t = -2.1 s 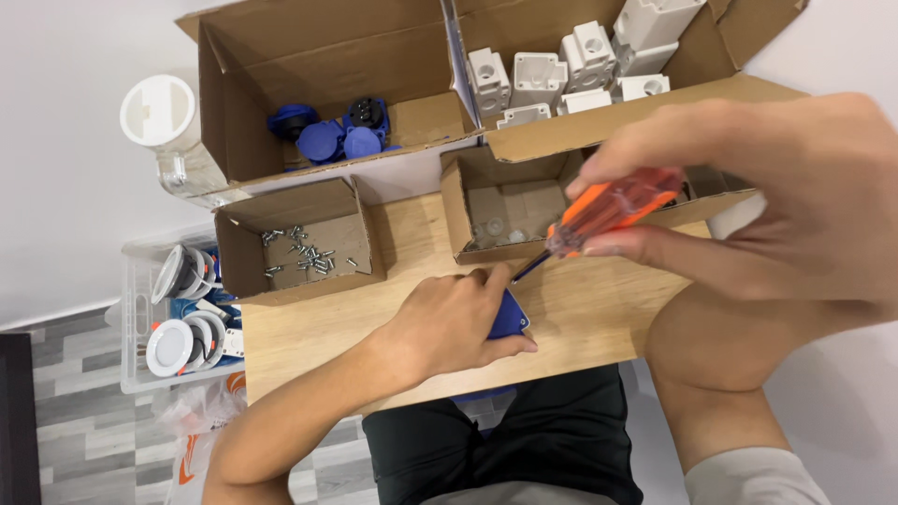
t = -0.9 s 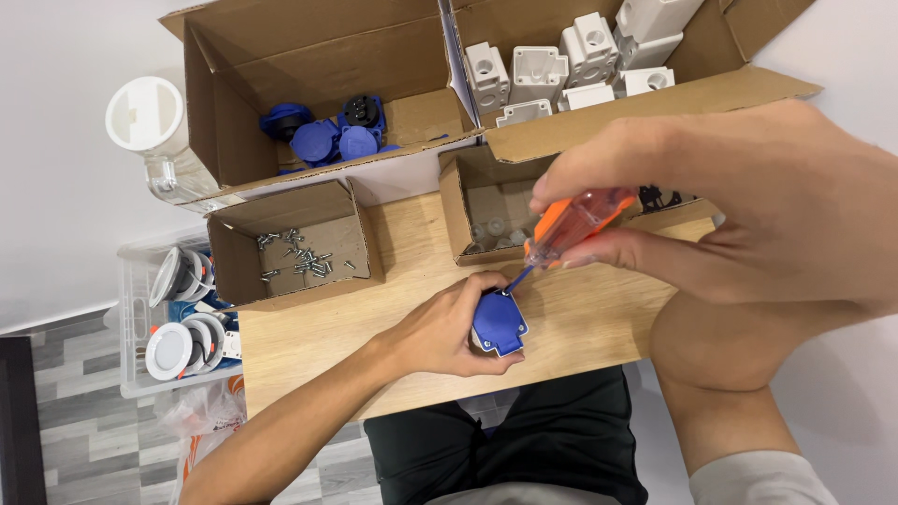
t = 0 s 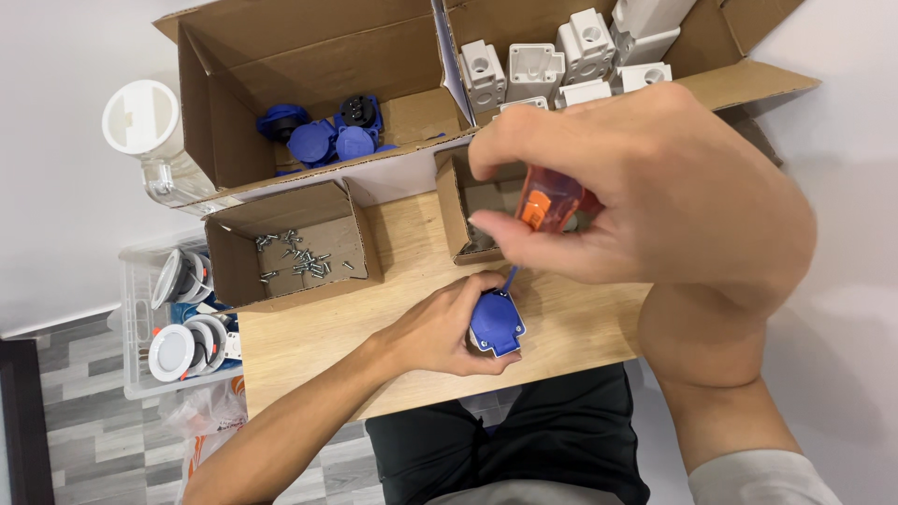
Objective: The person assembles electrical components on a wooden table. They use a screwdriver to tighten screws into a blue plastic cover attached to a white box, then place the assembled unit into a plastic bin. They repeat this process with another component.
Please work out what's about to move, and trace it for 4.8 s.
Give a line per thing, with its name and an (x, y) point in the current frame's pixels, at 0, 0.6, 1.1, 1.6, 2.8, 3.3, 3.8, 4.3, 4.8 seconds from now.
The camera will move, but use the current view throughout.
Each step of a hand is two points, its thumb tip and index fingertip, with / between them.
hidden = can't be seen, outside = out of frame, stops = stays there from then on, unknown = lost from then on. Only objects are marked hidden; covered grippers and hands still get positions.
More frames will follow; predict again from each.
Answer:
orange-handled screwdriver: (542, 213) (557, 234) (545, 213) (555, 259) (566, 252) (565, 234) (550, 251) (564, 223) (542, 258)
right hand: (489, 223)/(507, 190) (576, 268)/(523, 220) (477, 243)/(542, 206) (598, 268)/(533, 256) (598, 257)/(569, 226) (493, 316)/(631, 208) (595, 258)/(529, 215) (497, 270)/(610, 213) (610, 250)/(524, 245)

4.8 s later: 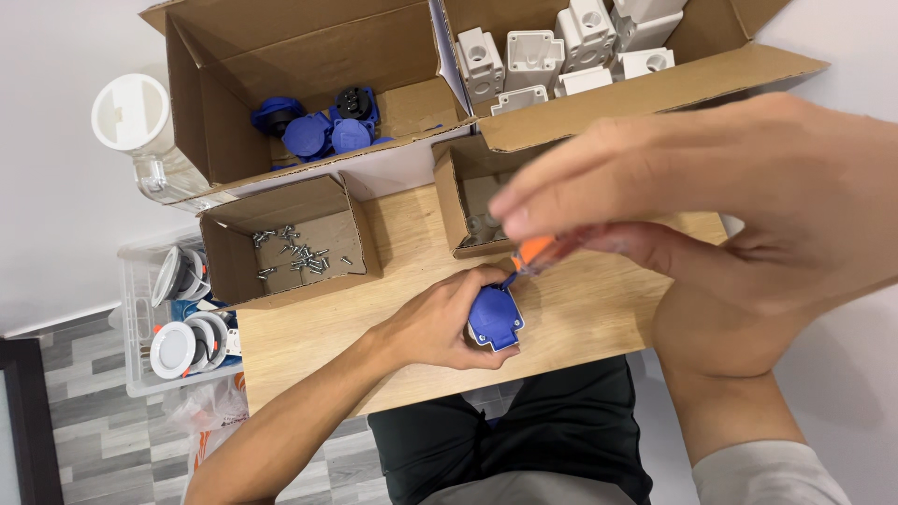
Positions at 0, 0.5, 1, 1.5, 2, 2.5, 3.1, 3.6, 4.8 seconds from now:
orange-handled screwdriver: (540, 250) (554, 219) (554, 261) (551, 227) (531, 259) (557, 249) (607, 225) (675, 187) (548, 170)
white socket box with blue cover: (492, 317) (494, 317) (495, 318) (495, 317) (494, 317) (495, 317) (496, 321) (494, 325) (362, 191)
left hand: (515, 363)/(507, 285) (513, 363)/(509, 283) (513, 363)/(509, 287) (514, 364)/(505, 286) (513, 362)/(507, 282) (514, 361)/(507, 284) (516, 368)/(511, 291) (505, 379)/(517, 296) (449, 361)/(248, 93)
right hand: (610, 240)/(521, 237) (504, 258)/(595, 211) (604, 258)/(497, 264) (530, 261)/(574, 217) (582, 230)/(504, 262) (559, 284)/(538, 260) (557, 274)/(547, 217) (670, 148)/(671, 85) (483, 281)/(425, 37)

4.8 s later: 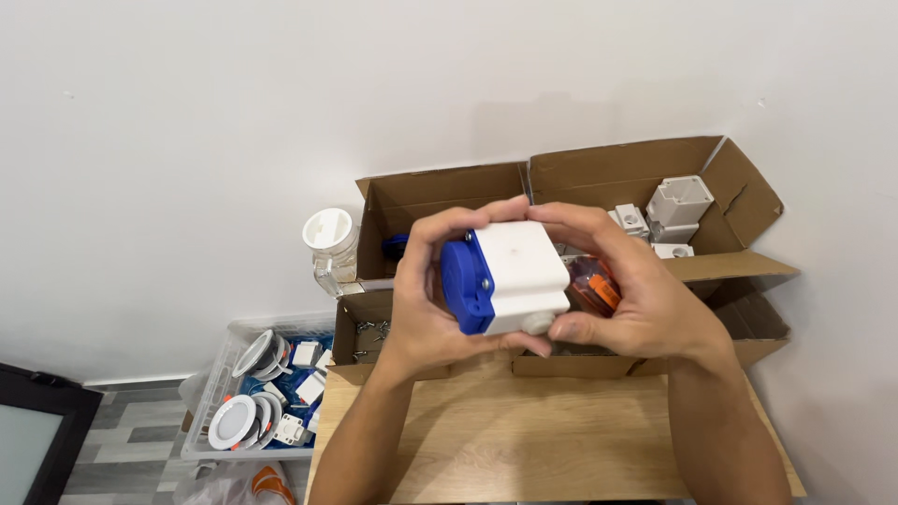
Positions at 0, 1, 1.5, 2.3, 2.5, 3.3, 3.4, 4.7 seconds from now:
orange-handled screwdriver: (595, 286) (639, 292) (630, 300) (625, 297) (625, 300) (656, 297) (658, 299) (624, 308)
white socket box with blue cover: (505, 278) (525, 272) (532, 301) (527, 299) (529, 303) (559, 292) (559, 288) (527, 281)
left hand: (537, 365)/(484, 231) (536, 346)/(491, 240) (522, 337)/(502, 256) (522, 349)/(495, 267) (522, 347)/(501, 275) (505, 322)/(505, 268) (513, 332)/(506, 264) (529, 356)/(471, 281)
right hand: (555, 338)/(539, 221) (571, 378)/(588, 229) (559, 333)/(568, 251) (595, 393)/(572, 230) (565, 377)/(568, 242) (574, 325)/(594, 258) (573, 321)/(596, 262) (590, 283)/(578, 273)

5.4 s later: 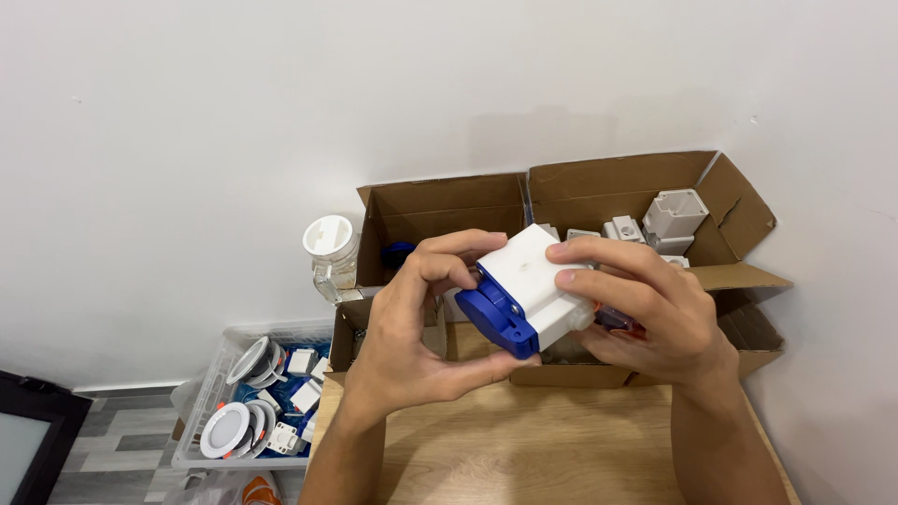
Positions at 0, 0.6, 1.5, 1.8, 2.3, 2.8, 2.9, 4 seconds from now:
orange-handled screwdriver: (619, 321) (600, 316) (578, 424) (624, 459) (672, 422) (605, 432) (592, 428) (520, 438)
white socket box with blue cover: (526, 292) (518, 288) (194, 311) (60, 402) (270, 414) hidden hidden hidden
left hand: (533, 369)/(474, 292) (542, 361)/(506, 253) (190, 342)/(127, 274) (28, 473)/(64, 334) (254, 409)/(271, 403) (267, 381)/(283, 375) (260, 386)/(275, 380) (468, 273)/(431, 234)
right hand: (582, 293)/(573, 285) (574, 294)/(558, 280) (549, 457)/(507, 404) (653, 408)/(632, 390) (707, 385)/(682, 398) (648, 421)/(648, 418) (638, 422)/(641, 419) (579, 471)/(583, 452)

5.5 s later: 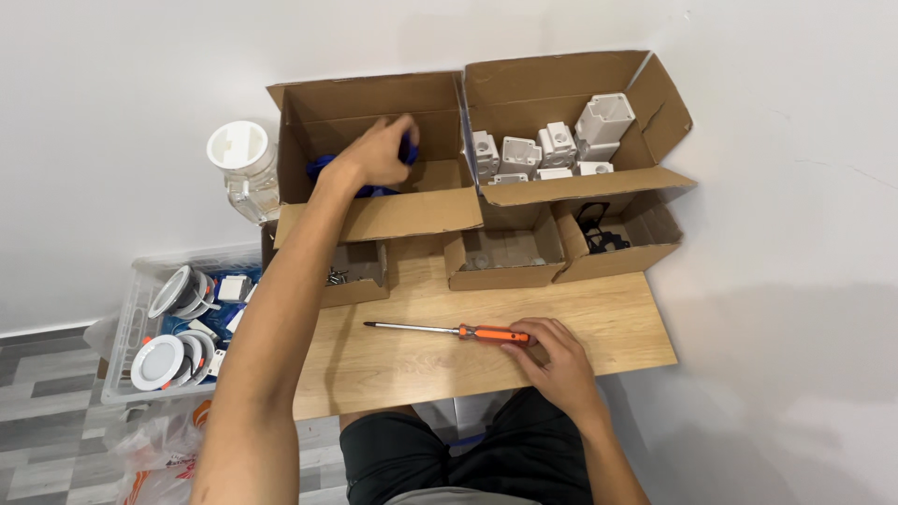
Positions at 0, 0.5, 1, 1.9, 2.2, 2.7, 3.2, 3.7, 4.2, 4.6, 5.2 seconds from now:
blue socket cover with black insert: (407, 147) (417, 243) (461, 362) (446, 355) (443, 351) (446, 346) (452, 349) stops
black gasket: (592, 216) (592, 216) (594, 219) (507, 329) (469, 364) (457, 356) stops
left hand: (403, 176)/(415, 154) (429, 278)/(415, 222) (468, 387)/(461, 350) (474, 381)/(435, 348) (449, 393)/(449, 379) (446, 374)/(454, 375) (449, 370)/(449, 359) (461, 385)/(441, 334) (463, 387)/(439, 336) (463, 388)/(445, 347) (447, 377)/(444, 374)
right hand: (508, 356)/(514, 339) (548, 323)/(553, 304) (591, 231)/(586, 219) (519, 360)/(534, 324) (495, 397)/(495, 364) (476, 381)/(470, 362) (474, 364)/(465, 359) (477, 361)/(465, 357) (478, 358)/(461, 356) (479, 357)/(463, 355) (467, 372)/(462, 369)

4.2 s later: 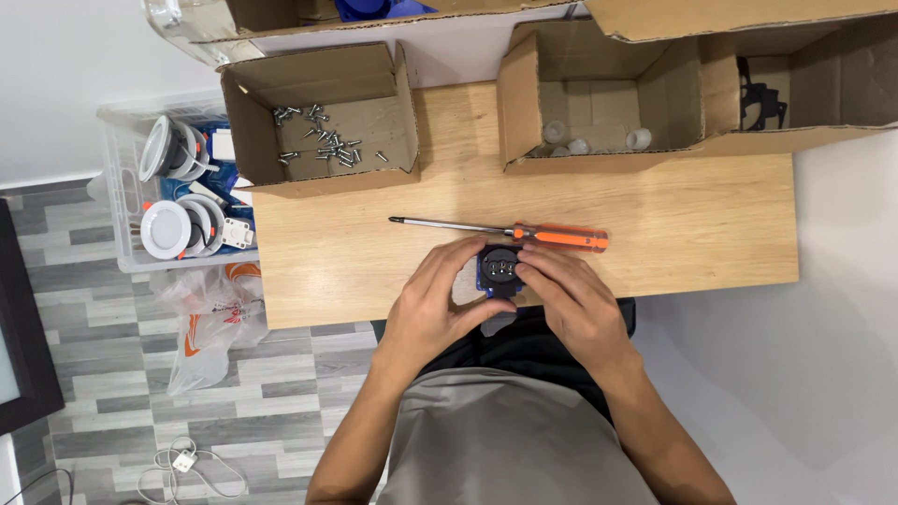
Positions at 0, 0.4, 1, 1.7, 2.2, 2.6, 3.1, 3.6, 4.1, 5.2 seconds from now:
blue socket cover with black insert: (500, 269) (502, 272) (502, 273) (502, 275) (506, 273) (512, 280) (517, 305) (488, 279) (472, 267) (449, 253)
black gasket: (502, 274) (504, 275) (503, 279) (503, 281) (508, 284) (512, 288) (518, 314) (492, 284) (478, 272) (453, 254)
white plastic housing box: outside outside outside outside outside outside outside outside outside (527, 288)
left hand: (515, 310)/(488, 247) (517, 317)/(497, 267) (496, 298)/(492, 296) (496, 303)/(490, 303) (513, 305)/(500, 285) (513, 305)/(506, 272) (497, 309)/(505, 305) (511, 312)/(496, 258) (497, 308)/(480, 246) (476, 292)/(435, 229)
right hand: (537, 276)/(516, 274) (540, 275)/(518, 273) (522, 293)/(516, 291) (528, 294)/(519, 297) (541, 276)/(530, 257) (536, 279)/(527, 271) (536, 304)/(533, 298) (541, 275)/(542, 262) outside (523, 333)/(550, 294)

